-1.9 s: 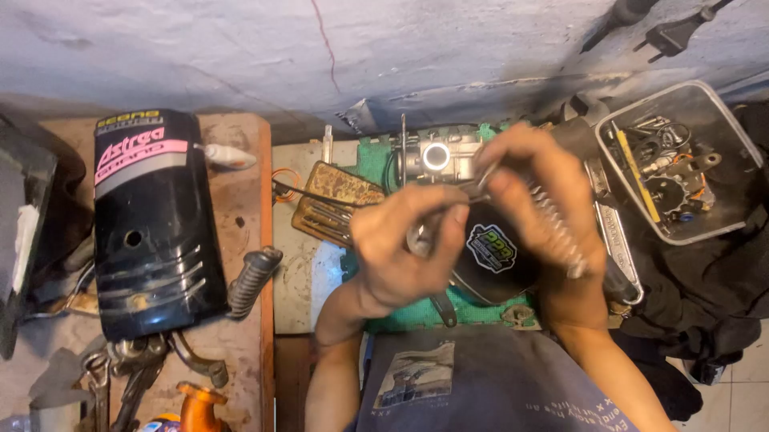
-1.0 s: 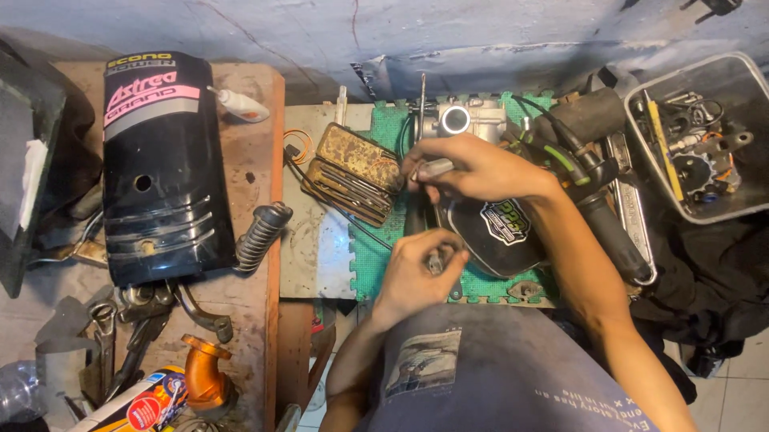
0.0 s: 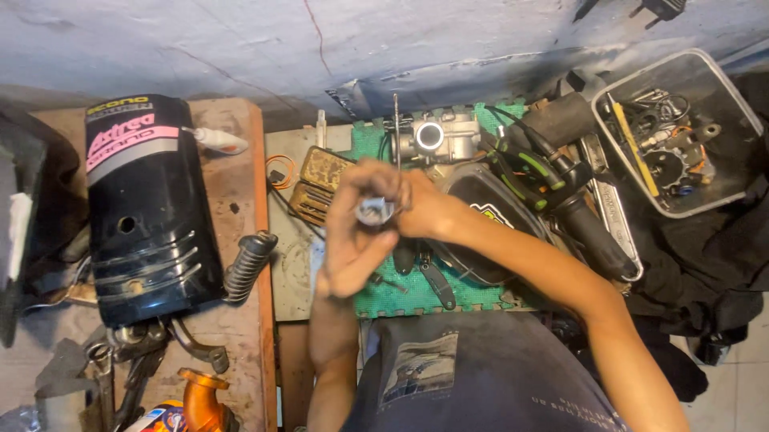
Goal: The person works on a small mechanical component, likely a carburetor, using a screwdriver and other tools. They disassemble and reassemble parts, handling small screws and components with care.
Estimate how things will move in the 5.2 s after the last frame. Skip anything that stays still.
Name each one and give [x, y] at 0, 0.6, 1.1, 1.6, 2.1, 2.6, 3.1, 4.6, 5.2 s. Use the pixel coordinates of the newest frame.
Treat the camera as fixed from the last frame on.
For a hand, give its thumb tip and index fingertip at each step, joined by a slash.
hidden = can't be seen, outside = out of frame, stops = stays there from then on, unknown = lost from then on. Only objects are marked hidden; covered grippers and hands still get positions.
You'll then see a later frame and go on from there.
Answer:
metal carburetor throttle slide: [374, 211] [438, 165] [284, 189] [464, 136] [547, 149] [370, 101] [381, 114] hidden [450, 146]
yellow utility knife: [636, 149] [636, 149] [636, 149] [636, 149] [648, 122] [555, 133] [516, 232] [601, 147] [552, 104]
thin carburetor jet needle: hidden hidden hidden hidden hidden hidden hidden [524, 159] [512, 111]
left hand: [392, 236]/[386, 190] [460, 182]/[451, 135] [279, 188]/[298, 171] [483, 141]/[482, 136] [548, 171]/[577, 130] [389, 105]/[391, 86] [386, 105]/[398, 102] [506, 178]/[495, 154] [493, 115]/[496, 101]
right hand: [375, 215]/[360, 186] [512, 121]/[515, 105] [495, 128]/[499, 116] [599, 145]/[607, 130] [643, 148]/[660, 123] [563, 140]/[567, 140] [480, 246]/[477, 217] [544, 160]/[545, 148] [561, 113]/[550, 97]

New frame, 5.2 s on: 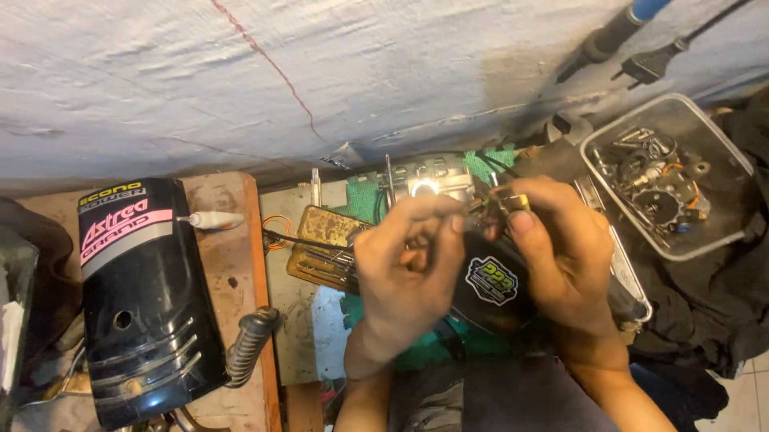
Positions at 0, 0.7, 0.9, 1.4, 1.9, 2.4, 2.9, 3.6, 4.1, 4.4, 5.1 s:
metal carburetor throttle slide: [416, 250] [431, 247] hidden hidden hidden hidden [503, 282] hidden hidden hidden hidden
yellow utility knife: [512, 203] [499, 203] [490, 209] [507, 224] [512, 228] [527, 236] [534, 238] stops
thin carburetor jet needle: [473, 212] [477, 205] [480, 209] [487, 220] [494, 227] [510, 231] [517, 236] [512, 234] [511, 237] [515, 236] [500, 231]
left hand: [455, 215]/[457, 204] [464, 204]/[464, 201] [459, 208]/[461, 205] [479, 231]/[477, 210] [488, 231]/[489, 210] [507, 238]/[502, 220] [511, 244]/[508, 229] [502, 243]/[501, 221] [507, 243]/[505, 223] [509, 244]/[507, 220] [495, 235]/[493, 218]
right hand: [521, 213]/[509, 188] [501, 205]/[486, 201] [491, 212]/[473, 185] [494, 225]/[520, 197] [503, 227]/[518, 204] [513, 235]/[522, 212] [522, 240]/[526, 213] [522, 237]/[527, 213] [516, 240]/[526, 217] [519, 242]/[528, 217] [516, 237]/[521, 215]

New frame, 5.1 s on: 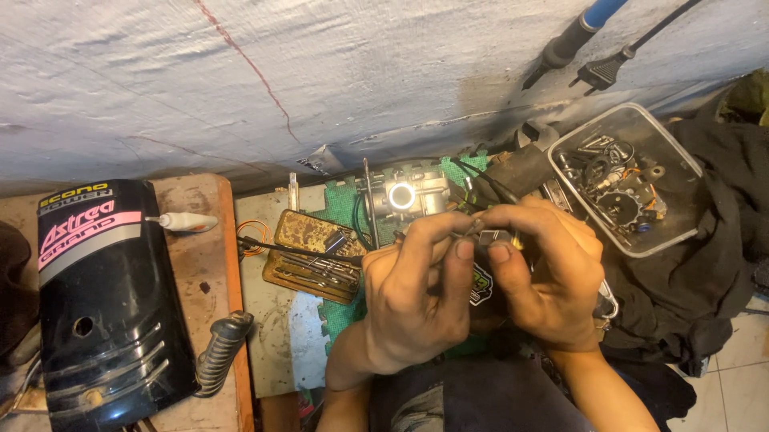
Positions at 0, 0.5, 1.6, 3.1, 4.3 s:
yellow utility knife: [507, 240] [505, 240] [517, 243] [538, 223] [514, 243]
thin carburetor jet needle: [473, 230] [477, 232] [491, 238] hidden [479, 238]
left hand: [468, 234]/[466, 217] [464, 236]/[472, 224] [489, 245]/[488, 228] [483, 245]/[484, 234] [469, 250]/[471, 235]
right hand: [489, 236]/[494, 214] [484, 239]/[492, 214] [496, 236]/[504, 216] [526, 223]/[527, 212] [488, 249]/[510, 215]

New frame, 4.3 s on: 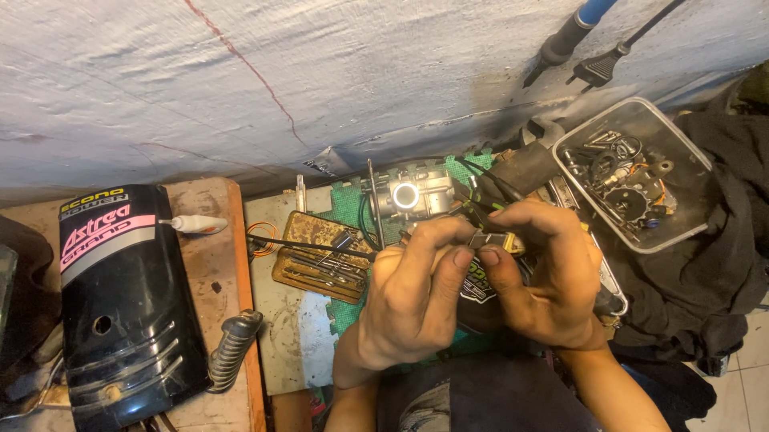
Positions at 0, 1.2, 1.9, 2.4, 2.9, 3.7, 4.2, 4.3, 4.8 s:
yellow utility knife: [511, 242] [522, 245] [544, 214] [543, 235] [538, 240] [542, 237] stops
thin carburetor jet needle: [473, 238] [481, 242] [485, 238] [487, 236] [490, 239] [478, 237] stops
left hand: [464, 249]/[466, 234] [480, 249]/[479, 230] [470, 247]/[474, 238] [471, 242]/[473, 242] [482, 244]/[475, 239] [472, 247]/[469, 231] [469, 249]/[469, 225] [472, 252]/[472, 228] [477, 248]/[468, 227]
right hand: [485, 248]/[506, 215] [492, 250]/[523, 210] [539, 211]/[533, 191] [496, 232]/[499, 216] [500, 238]/[504, 221] [495, 238]/[494, 219] [481, 237]/[486, 218] stops

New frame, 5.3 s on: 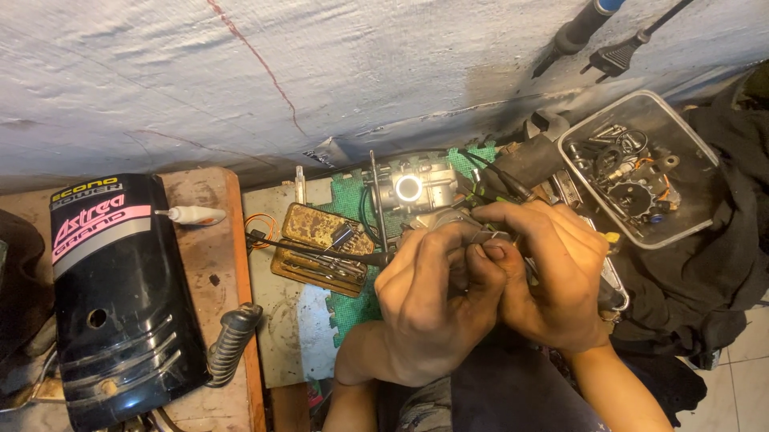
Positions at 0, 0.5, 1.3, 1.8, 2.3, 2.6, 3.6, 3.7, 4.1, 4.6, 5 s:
metal carburetor throttle slide: [455, 279] [460, 282] hidden hidden hidden hidden hidden hidden hidden [431, 278] [431, 281]
yellow utility knife: [548, 238] [534, 216] [559, 226] [558, 232] [558, 239] [559, 241] [539, 234] [540, 234] [540, 226] [540, 243] [549, 235]
thin carburetor jet needle: hidden hidden [504, 235] [492, 237] [492, 235] [499, 234] [478, 229] [481, 229] [488, 224] [490, 245] [489, 239]
left hand: [483, 241]/[475, 230] [484, 243]/[473, 234] [494, 248]/[489, 234] [485, 248]/[473, 235] [480, 239]/[471, 231] [492, 242]/[485, 229] [472, 236]/[463, 225] [474, 234]/[468, 226] [477, 232]/[474, 221] [481, 249]/[490, 223] [477, 244]/[478, 219]
right hand: [488, 236]/[492, 215] [522, 221]/[524, 192] [515, 206]/[521, 214] [507, 228]/[509, 216] [502, 227]/[510, 218] [507, 231]/[511, 219] [485, 232]/[490, 209] [487, 233]/[493, 211] [493, 226]/[501, 206] [488, 247]/[501, 226] [483, 234]/[493, 212]

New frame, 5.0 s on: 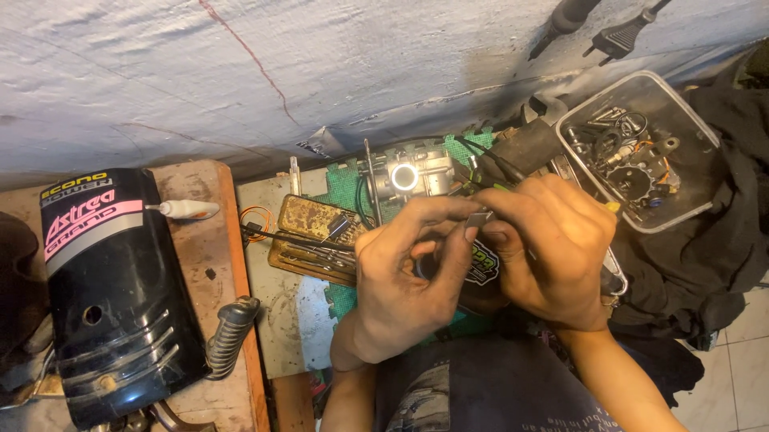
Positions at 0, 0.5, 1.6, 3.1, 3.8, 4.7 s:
yellow utility knife: [543, 214] [540, 215] [535, 218] [548, 216] [544, 219] [564, 215]
thin carburetor jet needle: [482, 220] [482, 222] [478, 218] [496, 222] [503, 222] [493, 218]
left hand: [471, 225]/[471, 200] [471, 227]/[473, 207] [467, 220]/[472, 203] [484, 229]/[487, 200] [487, 232]/[487, 206] [482, 226]/[493, 197]
right hand: [477, 215]/[486, 193] [475, 221]/[483, 195] [482, 218]/[487, 192] [488, 219]/[497, 199] [495, 221]/[499, 200] [492, 218]/[505, 191]

